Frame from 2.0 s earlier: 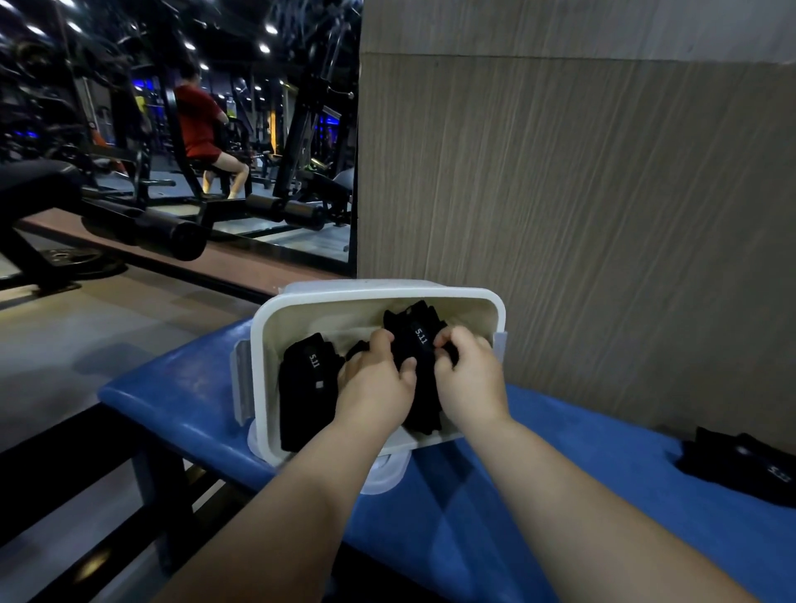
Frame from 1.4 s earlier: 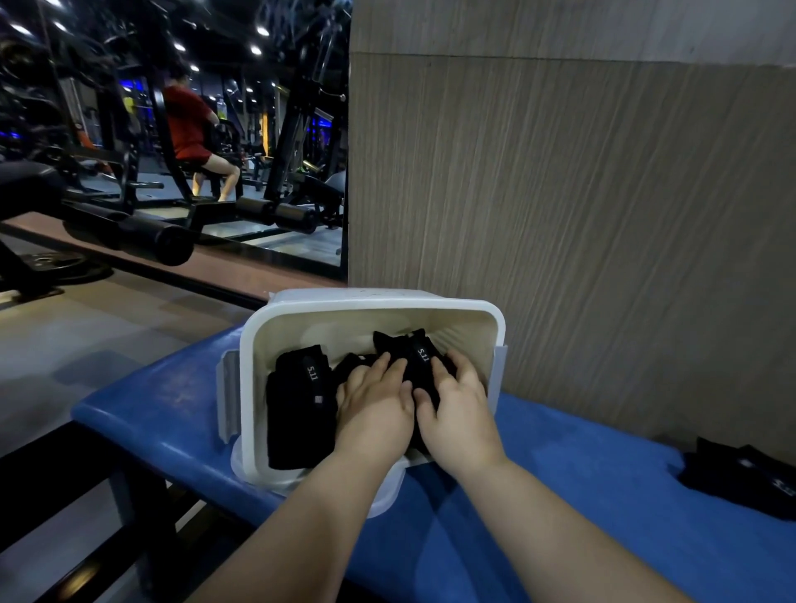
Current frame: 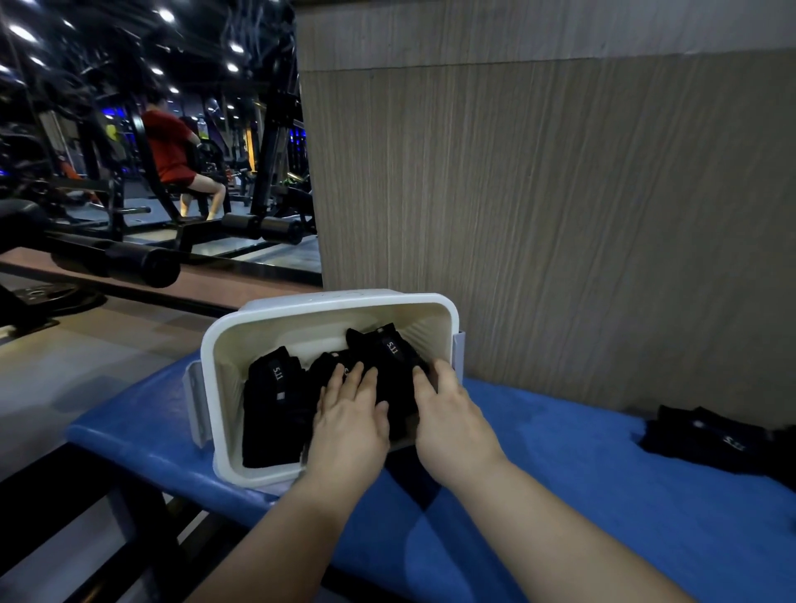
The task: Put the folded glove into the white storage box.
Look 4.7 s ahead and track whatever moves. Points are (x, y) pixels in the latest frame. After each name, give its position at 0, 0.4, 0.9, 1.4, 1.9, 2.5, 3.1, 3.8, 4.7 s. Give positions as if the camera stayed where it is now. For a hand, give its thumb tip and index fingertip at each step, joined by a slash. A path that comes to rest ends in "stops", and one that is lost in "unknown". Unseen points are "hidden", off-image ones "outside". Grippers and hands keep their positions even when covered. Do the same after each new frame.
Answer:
folded black glove: (706, 440) (706, 440) (706, 440) (695, 437) (677, 448) (641, 487) (574, 505) (479, 484) (412, 426)
left hand: (380, 394)/(372, 359) (433, 427)/(427, 399) (582, 456)/(568, 443) (671, 456)/(644, 420) (658, 447)/(645, 438) (599, 477)/(590, 482) (519, 462)/(509, 475) (460, 464)/(440, 423) (395, 409)/(395, 380)
right hand: (428, 411)/(416, 354) (500, 428)/(478, 402) (692, 452)/(664, 428) (715, 457)/(717, 423) (706, 453)/(694, 422) (656, 474)/(650, 466) (587, 510)/(607, 513) (486, 480)/(506, 472) (405, 412)/(425, 423)

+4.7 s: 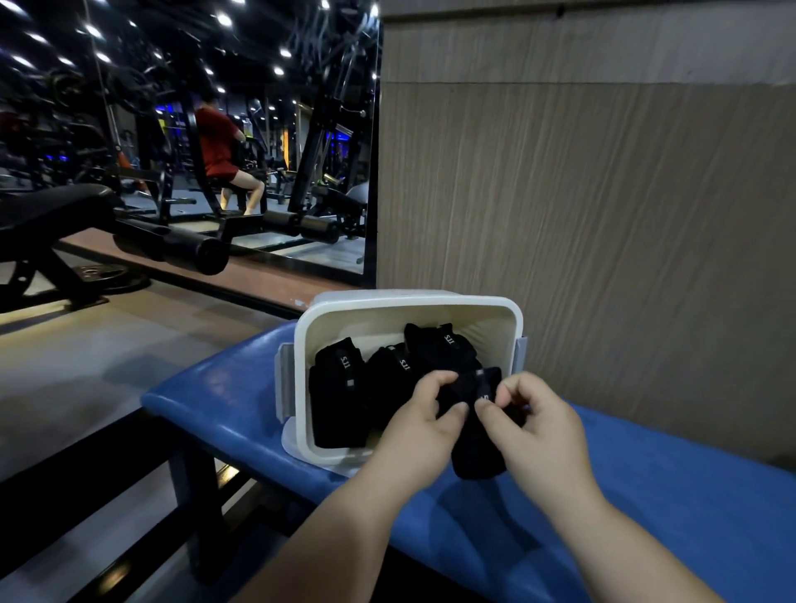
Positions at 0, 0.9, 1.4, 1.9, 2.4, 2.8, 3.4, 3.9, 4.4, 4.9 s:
folded black glove: (475, 420) (403, 366) (390, 367) (382, 374) (382, 371) (373, 363) stops
left hand: (464, 401)/(464, 375) (394, 350)/(387, 320) (405, 358)/(400, 326) (404, 366)/(393, 340) (404, 363)/(392, 333) (447, 386)/(428, 355) (681, 503)/(652, 482) outside outside (756, 519)/(714, 509)
right hand: (478, 404)/(501, 416) (416, 370)/(412, 338) (414, 374)/(413, 339) (416, 381)/(416, 350) (420, 381)/(422, 346) (468, 392)/(461, 370) (741, 515)/(719, 495) outside outside (792, 545)/outside

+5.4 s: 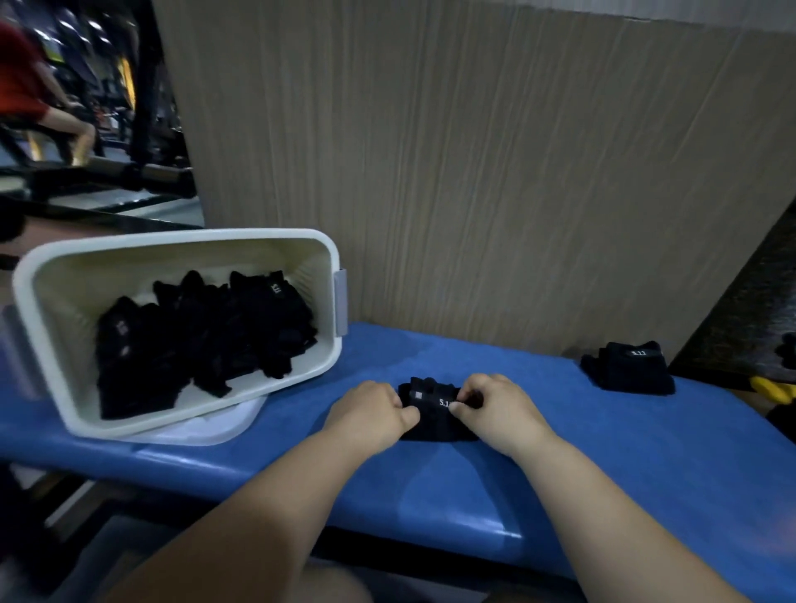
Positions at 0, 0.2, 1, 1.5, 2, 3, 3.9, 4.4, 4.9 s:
folded black glove: (437, 410) (395, 412) (271, 342) (242, 288) (247, 288) (248, 303) (261, 286) stops
folded black glove: (631, 369) (631, 369) (631, 369) (631, 369) (631, 369) (631, 369) (631, 369) (631, 369) (611, 363)
left hand: (412, 408)/(397, 421) (370, 409)/(352, 421) (250, 320)/(210, 296) (223, 285)/(223, 256) (232, 288)/(221, 243) (237, 300)/(238, 270) (337, 348)/(321, 307) (459, 384)/(436, 342) (538, 391)/(515, 375)
right hand: (451, 401)/(459, 400) (410, 403)/(412, 375) (300, 348)/(302, 332) (259, 281)/(270, 285) (248, 281)/(269, 270) (253, 296)/(263, 269) (394, 352)/(386, 349) (575, 368)/(568, 362) (626, 356)/(645, 344)

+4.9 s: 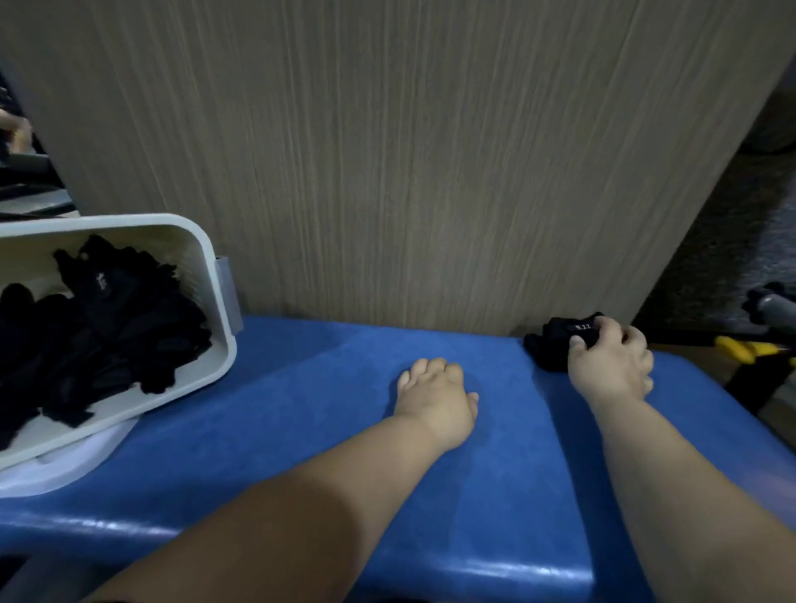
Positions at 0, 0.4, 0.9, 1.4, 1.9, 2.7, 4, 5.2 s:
folded black glove: (568, 342) (515, 360) (442, 384) (359, 402) (213, 397) (3, 308) outside outside
left hand: (474, 386)/(454, 368) (479, 381)/(456, 352) (408, 373)/(393, 366) (307, 403)/(299, 375) (147, 384)/(133, 364) outside (19, 328)/(7, 275) (17, 334)/(3, 287)
right hand: (576, 337)/(598, 321) (516, 368)/(529, 348) (448, 383)/(445, 378) (345, 415)/(367, 360) (200, 410)/(201, 379) (13, 311)/(28, 303) (17, 298)/(37, 284) (63, 320)/(49, 274)

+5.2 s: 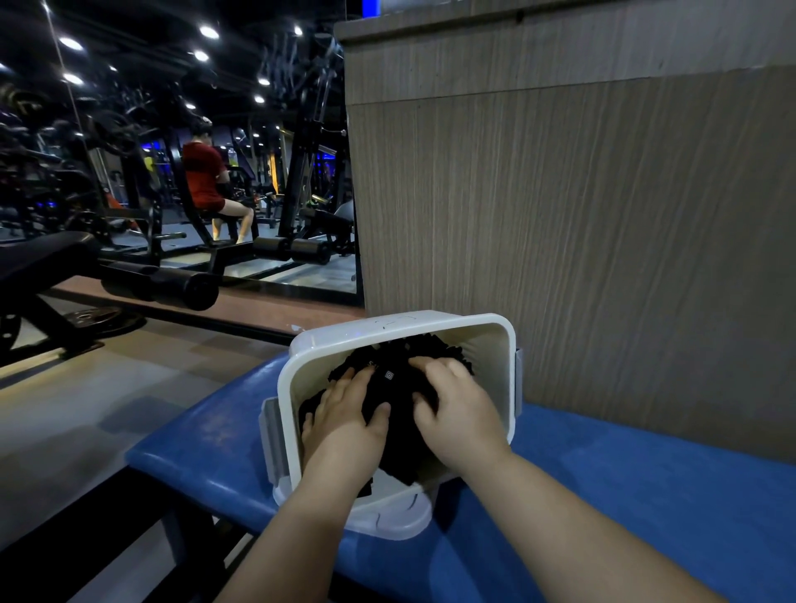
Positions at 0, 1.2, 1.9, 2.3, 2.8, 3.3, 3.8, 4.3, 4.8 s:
folded black glove: (391, 389) (579, 422) stops
white storage box: (397, 405) (394, 409) (428, 395) (486, 398) (574, 416) (645, 449) (663, 472) (650, 472) (667, 479)
left hand: (381, 398)/(369, 359) (298, 436)/(275, 437) (320, 394)/(303, 393) (372, 388)/(356, 386) (444, 382)/(426, 393) (491, 377)/(466, 394) (497, 378)/(468, 395) (500, 378)/(481, 382) (499, 385)/(506, 363)
right hand: (418, 393)/(409, 355) (499, 394)/(515, 411) (538, 387)/(549, 408) (607, 386)/(624, 422) (721, 398)/(732, 451) outside outside outside/(780, 412) outside/(766, 408)

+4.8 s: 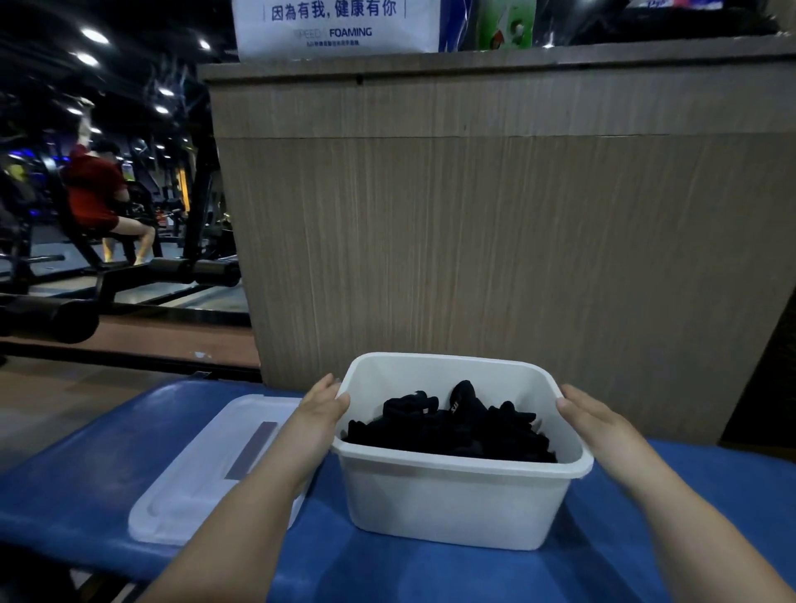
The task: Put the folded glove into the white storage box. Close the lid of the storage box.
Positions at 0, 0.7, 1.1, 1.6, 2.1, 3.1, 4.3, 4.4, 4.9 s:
translucent box lid with grey handle: (231, 465) (231, 465) (231, 465) (231, 465) (205, 474) (112, 461) (316, 371) (344, 375) (436, 391)
left hand: (343, 391)/(352, 371) (337, 393)/(356, 389) (306, 408)/(309, 397) (219, 446)/(216, 444) (183, 474)/(163, 467) (77, 460)/(95, 461) (212, 369)/(224, 364) (244, 373)/(254, 374) (333, 381)/(324, 383)
right hand: (555, 395)/(535, 388) (508, 387)/(527, 370) (373, 403)/(386, 384) (245, 460)/(245, 429) (217, 508)/(267, 480) (187, 476)/(274, 423) (429, 346)/(425, 348) (455, 343)/(451, 351) (512, 368)/(525, 381)

